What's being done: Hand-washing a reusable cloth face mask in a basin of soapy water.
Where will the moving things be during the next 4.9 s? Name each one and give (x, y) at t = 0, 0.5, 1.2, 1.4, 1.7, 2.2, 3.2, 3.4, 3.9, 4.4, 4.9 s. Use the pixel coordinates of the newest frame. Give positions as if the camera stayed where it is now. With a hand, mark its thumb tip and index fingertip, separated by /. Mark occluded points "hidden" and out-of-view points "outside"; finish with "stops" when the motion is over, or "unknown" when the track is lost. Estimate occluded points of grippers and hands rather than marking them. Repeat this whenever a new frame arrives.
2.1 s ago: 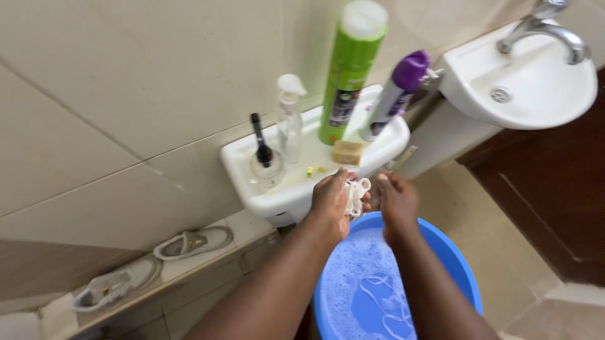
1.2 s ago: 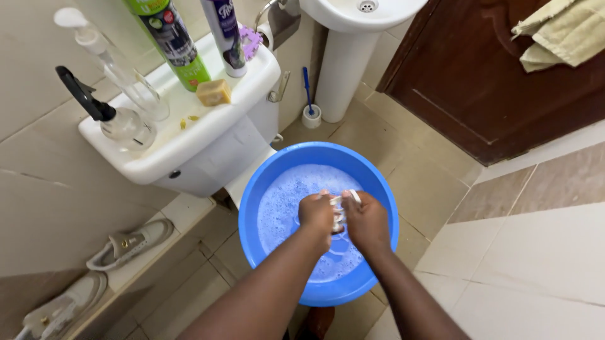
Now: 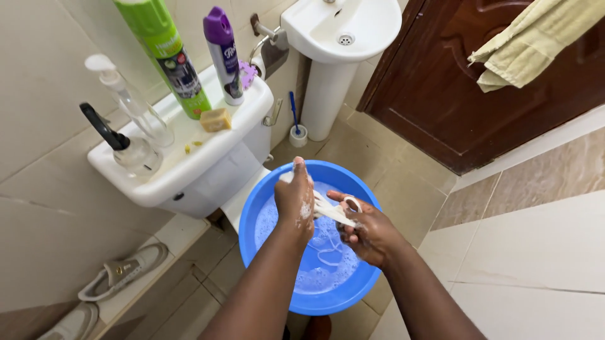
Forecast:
white shoelace: (333, 211) (316, 173) (339, 185) (346, 177) (328, 179) (330, 187) (296, 201) (312, 170) (317, 177) (307, 177) (328, 178)
left hand: (298, 158)/(309, 183) (276, 144)/(297, 178) (325, 158)/(334, 163) (331, 134)/(337, 154) (306, 138)/(314, 163) (322, 153)/(340, 158) (311, 151)/(313, 175) (308, 148)/(318, 149) (304, 146)/(316, 160) (314, 144)/(332, 160) (314, 145)/(319, 163)
right hand: (341, 204)/(331, 195) (305, 161)/(305, 167) (326, 177)/(329, 177) (353, 161)/(340, 155) (325, 174)/(333, 177) (318, 158)/(319, 184) (286, 202)/(289, 193) (307, 155)/(319, 145) (311, 157)/(318, 156) (300, 167)/(304, 176) (338, 144)/(342, 142)

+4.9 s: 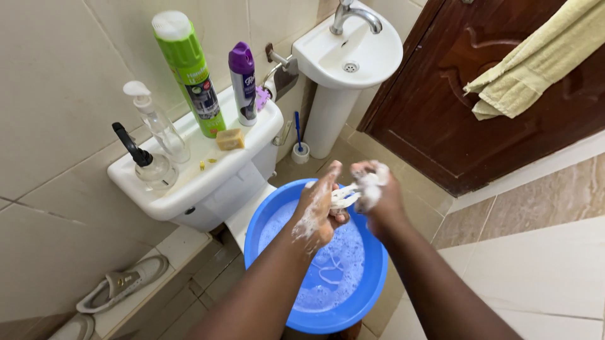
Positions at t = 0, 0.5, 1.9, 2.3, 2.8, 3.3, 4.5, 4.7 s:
white shoelace: (345, 196) (328, 204) (340, 234) (342, 229) (337, 236) (351, 214) (372, 152) (378, 141)
left hand: (333, 166)/(337, 182) (345, 177)/(362, 188) (343, 197)/(348, 195) (329, 201)/(333, 200) (315, 206)/(317, 205) (361, 192)/(363, 189) (358, 182)/(347, 183) (368, 170)/(372, 177)
right hand: (355, 165)/(358, 164) (300, 246)/(307, 241) (346, 211)/(332, 216) (344, 214)/(333, 218) (351, 224)/(346, 226) (348, 212)/(344, 208) (433, 90)/(407, 104) (445, 76)/(410, 95)

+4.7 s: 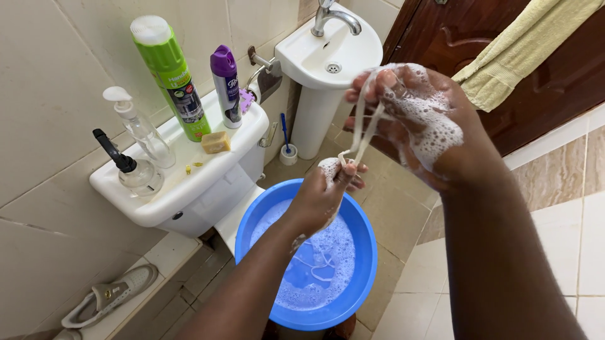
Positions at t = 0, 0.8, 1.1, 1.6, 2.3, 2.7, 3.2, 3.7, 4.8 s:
white shoelace: (362, 135) (382, 175) (343, 175) (325, 176) (331, 195) (347, 199) (323, 204) (335, 207) (326, 179)
left hand: (355, 164)/(360, 172) (323, 199)/(318, 213) (322, 149)/(331, 158) (276, 107)/(283, 129) (316, 188)/(326, 189) (344, 199)/(355, 214) (304, 179)/(322, 197) (325, 188)/(332, 200) (321, 166)/(331, 171)
right hand: (416, 69)/(387, 89) (473, 87)/(462, 93) (359, 199)/(356, 174) (351, 191)/(339, 195) (349, 156)/(340, 165) (400, 148)/(381, 156) (346, 186)/(332, 185) (289, 219)/(312, 229) (328, 179)/(332, 170)

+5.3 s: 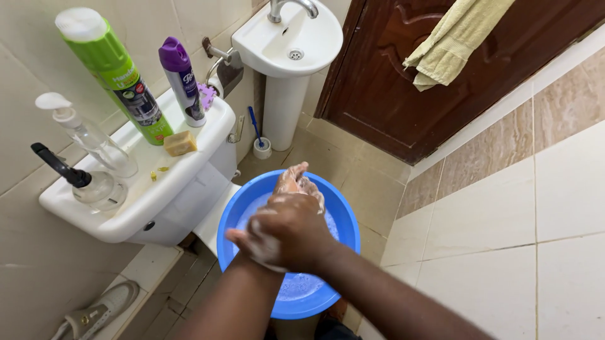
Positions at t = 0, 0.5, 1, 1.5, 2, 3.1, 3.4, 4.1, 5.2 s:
white shoelace: (307, 192) (285, 193) (301, 189) (282, 185) (289, 177) (303, 188) (279, 178) (286, 197) (289, 204)
left hand: (281, 170)/(293, 177) (280, 169)/(298, 168) (295, 176)/(303, 176) (289, 145)/(300, 148) (261, 150)/(272, 167) (295, 164)/(311, 173) (262, 150)/(275, 161) (249, 176)/(296, 156) (307, 147)/(319, 155)
right hand: (236, 239)/(268, 239) (270, 181)/(269, 173) (292, 175)/(294, 161) (260, 186)/(262, 179) (285, 140)/(307, 162) (296, 158)/(297, 178) (311, 162)/(289, 164) (269, 186)/(274, 182) (268, 185)/(279, 188)

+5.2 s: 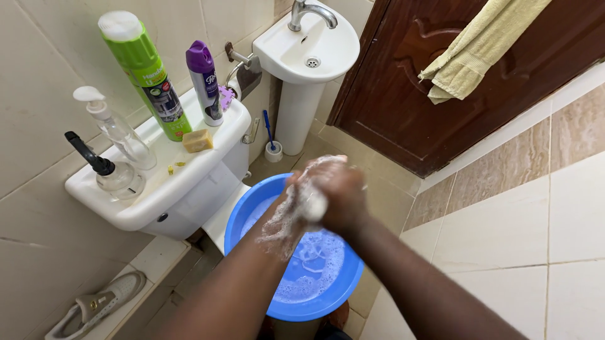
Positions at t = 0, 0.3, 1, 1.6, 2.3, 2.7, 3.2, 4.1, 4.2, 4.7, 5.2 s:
white shoelace: (311, 197) (311, 171) (317, 177) (306, 181) (297, 176) (339, 184) (303, 194) (311, 193) (314, 193) (315, 192) (286, 211)
left hand: (330, 144)/(340, 153) (319, 142)/(334, 149) (327, 161)/(341, 168) (306, 160)/(320, 159) (290, 149)/(295, 144) (331, 152)/(337, 173) (322, 162)/(334, 159) (309, 156)/(329, 163) (309, 160)/(327, 164) (317, 155)/(333, 163) (280, 186)/(287, 193)
right hand: (295, 177)/(305, 180) (299, 192)/(304, 182) (314, 169)/(315, 145) (273, 220)/(281, 212) (301, 187)/(294, 175) (331, 170)/(329, 177) (277, 191)/(290, 192) (293, 191)/(293, 188) (280, 217)/(280, 207) (313, 182)/(324, 161) (344, 203)/(332, 206)

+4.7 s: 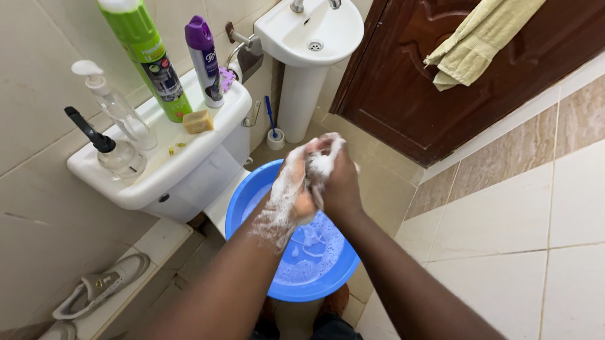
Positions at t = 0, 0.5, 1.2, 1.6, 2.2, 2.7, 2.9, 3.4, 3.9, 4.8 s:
white shoelace: (312, 175) (284, 196) (282, 204) (285, 204) (310, 203) (293, 204) (298, 212) (288, 217) (293, 207) (291, 206)
left hand: (314, 137)/(330, 145) (278, 171)/(285, 179) (279, 188)/(285, 192) (282, 192)/(286, 195) (304, 188)/(310, 198) (294, 192)/(301, 200) (295, 195)/(300, 202) (288, 204)/(292, 211) (288, 195)/(297, 203) (285, 203)/(291, 205)
right hand: (310, 164)/(322, 143) (342, 190)/(331, 194) (329, 204)/(321, 206) (325, 193)/(320, 194) (309, 179)/(312, 193) (290, 205)/(284, 207) (296, 192)/(292, 194) (283, 207)/(279, 216) (285, 204)/(281, 203) (289, 185)/(281, 189)

